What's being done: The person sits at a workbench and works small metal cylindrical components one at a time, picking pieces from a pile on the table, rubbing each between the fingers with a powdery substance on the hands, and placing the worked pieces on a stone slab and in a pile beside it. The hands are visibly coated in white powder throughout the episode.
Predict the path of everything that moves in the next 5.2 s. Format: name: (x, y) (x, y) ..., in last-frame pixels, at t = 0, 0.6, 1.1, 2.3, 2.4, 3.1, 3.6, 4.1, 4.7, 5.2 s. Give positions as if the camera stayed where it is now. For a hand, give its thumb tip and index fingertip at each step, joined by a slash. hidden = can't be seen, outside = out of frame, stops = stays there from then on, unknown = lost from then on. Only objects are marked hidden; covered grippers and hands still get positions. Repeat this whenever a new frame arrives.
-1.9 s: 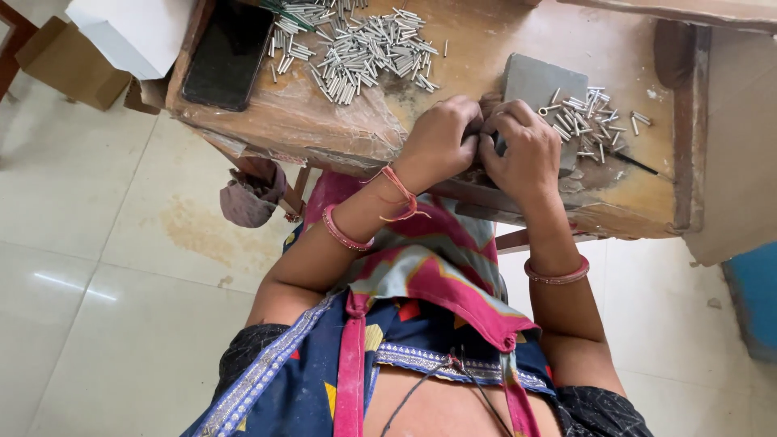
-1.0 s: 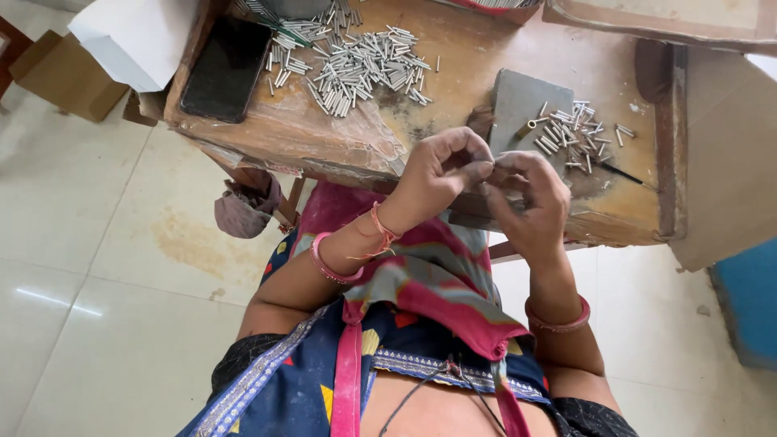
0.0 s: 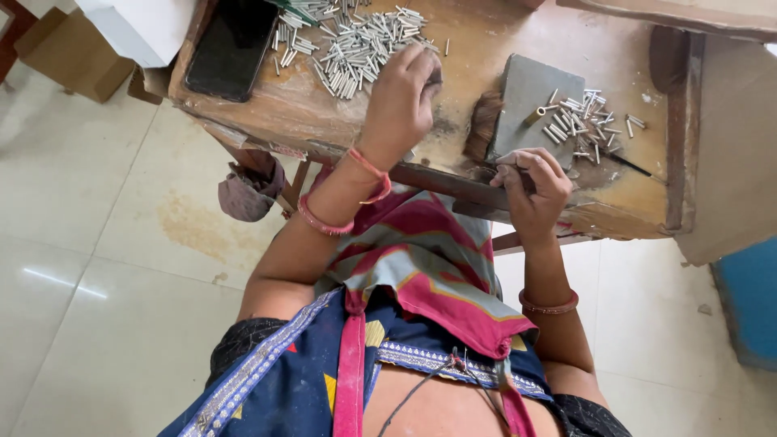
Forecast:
small silver-white tube: hidden hidden (505, 164) (511, 181) (520, 186) (606, 235) (587, 219) (570, 203) (561, 118) hidden
left hand: (433, 93)/(437, 81) (505, 172)/(520, 154) (500, 182)/(512, 174) (501, 186)/(495, 175) (507, 189)/(503, 183) (571, 209)/(559, 213) (570, 214)/(560, 210) (556, 201)/(551, 195) (512, 154)/(505, 120) (461, 150)/(488, 95)
right hand: (507, 162)/(507, 160) (527, 164)/(521, 162) (528, 186)/(527, 181) (522, 189)/(530, 176) (531, 189)/(537, 176) (642, 265)/(654, 256) (646, 269)/(650, 262) (578, 208)/(592, 204) (566, 127)/(569, 127) (494, 141)/(496, 127)

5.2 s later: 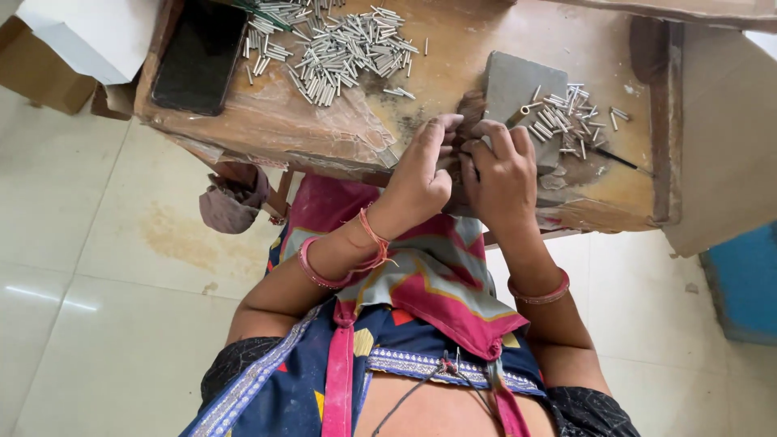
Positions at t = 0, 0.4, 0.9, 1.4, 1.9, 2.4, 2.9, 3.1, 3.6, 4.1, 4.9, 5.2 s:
small silver-white tube: hidden hidden hidden hidden hidden hidden hidden (507, 175) (496, 181) (498, 176) (500, 184) (509, 192)
left hand: (435, 169)/(457, 113) (456, 154)/(461, 140) (482, 182)/(495, 159) (472, 174)/(469, 169) (392, 99)/(398, 95) (470, 170)/(479, 161) (486, 185)/(498, 165) (488, 188)/(499, 182) (488, 188)/(477, 178) (488, 183)/(479, 173) (491, 187)/(481, 180) (498, 189)/(487, 187)
right hand: (467, 158)/(468, 144) (472, 156)/(476, 147) (501, 171)/(496, 165) (478, 179)/(487, 169) (476, 176)/(481, 173) (498, 170)/(494, 168) (509, 176)/(502, 167) (503, 196)/(503, 182) (518, 185)/(517, 179) (502, 188)/(519, 158) (507, 185)/(519, 184) (512, 188)/(521, 188)

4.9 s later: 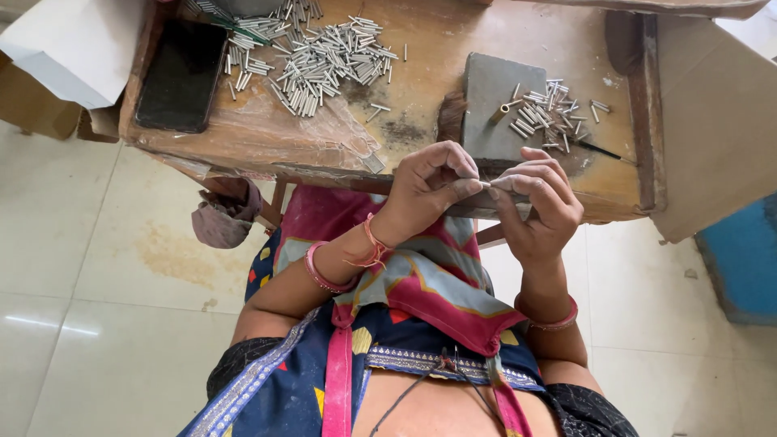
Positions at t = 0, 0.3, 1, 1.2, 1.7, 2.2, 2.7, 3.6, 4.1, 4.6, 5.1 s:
small silver-white tube: (484, 183) (493, 191) (494, 197) hidden hidden hidden hidden hidden hidden hidden hidden
left hand: (477, 187)/(467, 180) (483, 188)/(472, 186) (484, 197)/(474, 194) (488, 199)/(474, 196) (484, 203)/(476, 177) (421, 165)/(442, 114) (442, 155)/(445, 135) (461, 168)/(463, 162) (414, 133)/(412, 129) (444, 178)/(442, 173) (382, 110)/(391, 99)
right hand: (491, 183)/(503, 182) (496, 187)/(505, 186) (496, 198)/(506, 195) (496, 200)/(508, 198) (497, 197)/(498, 188) (460, 162)/(461, 151) (455, 153)/(459, 144) (472, 178)/(478, 165) (454, 153)/(456, 145) (447, 180)/(449, 171) (457, 172)/(460, 167)

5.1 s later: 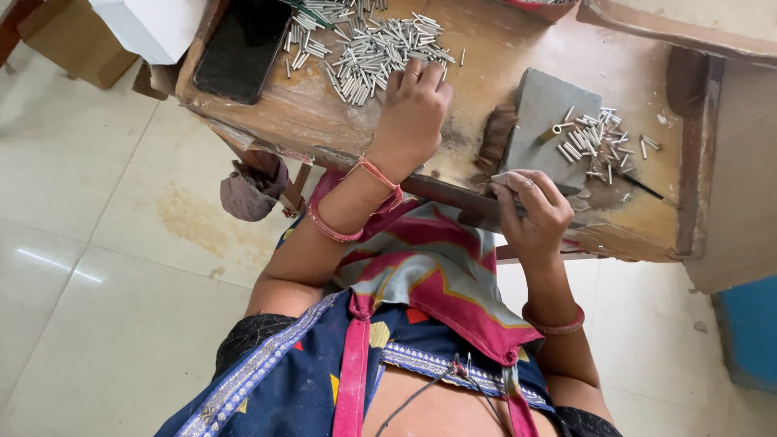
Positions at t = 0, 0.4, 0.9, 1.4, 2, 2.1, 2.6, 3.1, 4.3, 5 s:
left hand: (430, 110)/(441, 100) (516, 178)/(521, 167) (510, 207)/(525, 182) (514, 199)/(509, 190) (513, 195)/(509, 186) (511, 191)/(506, 182) (519, 198)/(505, 197) (522, 196)/(505, 194) (519, 252)/(505, 239) (513, 110)/(507, 101)
right hand: (499, 180)/(503, 176) (541, 177)/(534, 175) (531, 196)/(526, 185) (547, 201)/(547, 195) (526, 195)/(536, 183) (524, 195)/(541, 173) (528, 198)/(537, 194) (528, 195)/(538, 195) (525, 248)/(535, 239) (539, 126)/(546, 117)

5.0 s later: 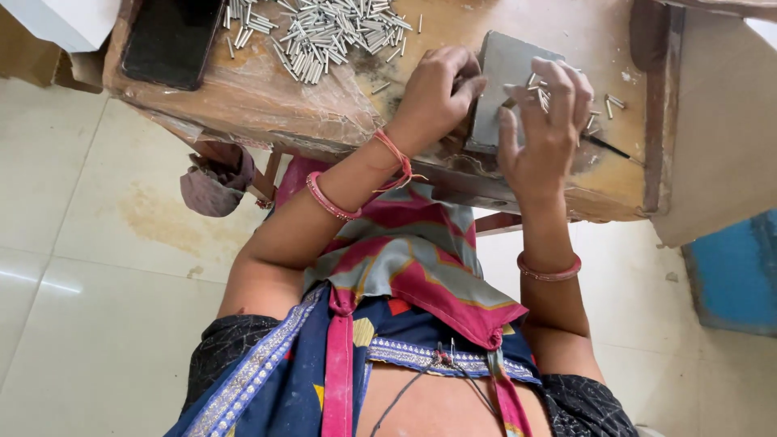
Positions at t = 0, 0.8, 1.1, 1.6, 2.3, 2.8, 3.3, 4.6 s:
left hand: (483, 89)/(477, 80) (459, 69)/(483, 65) (463, 109)/(466, 101) (462, 133)/(463, 123) (490, 151)/(485, 146) (435, 125)/(436, 116) (440, 134)/(454, 121) (492, 183)/(485, 175)
right hand: (510, 105)/(517, 95) (471, 139)/(472, 128) (476, 140)/(474, 131) (491, 130)/(496, 122) (492, 167)/(502, 150) (485, 163)/(485, 158) (487, 162)/(489, 161) (525, 183)/(524, 177)

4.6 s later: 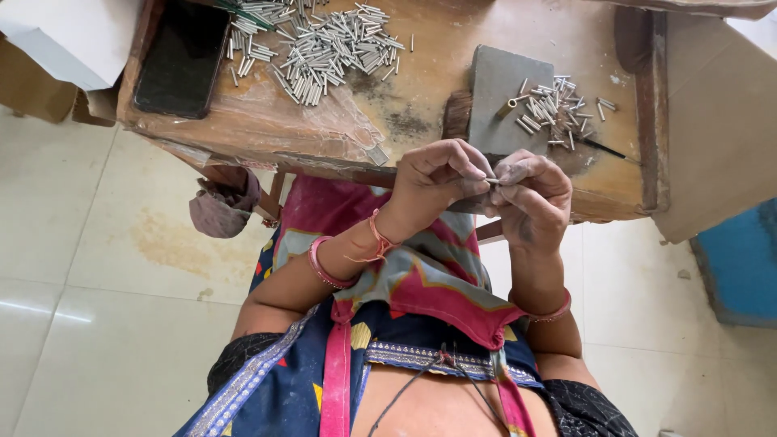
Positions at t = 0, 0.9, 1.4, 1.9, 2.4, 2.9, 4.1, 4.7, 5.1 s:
left hand: (482, 188)/(474, 180) (482, 182)/(473, 172) (486, 184)/(476, 181) (489, 182)/(477, 186) (491, 191)/(481, 187) (492, 227)/(480, 221) (429, 72)/(457, 69) (451, 147)/(451, 136) (482, 170)/(488, 161)
right hand: (514, 186)/(512, 180) (504, 181)/(509, 169) (497, 182)/(504, 174) (504, 184)/(510, 183) (501, 189)/(511, 185) (500, 235)/(510, 228) (462, 149)/(464, 139) (472, 144)/(475, 137) (493, 170)/(490, 165)

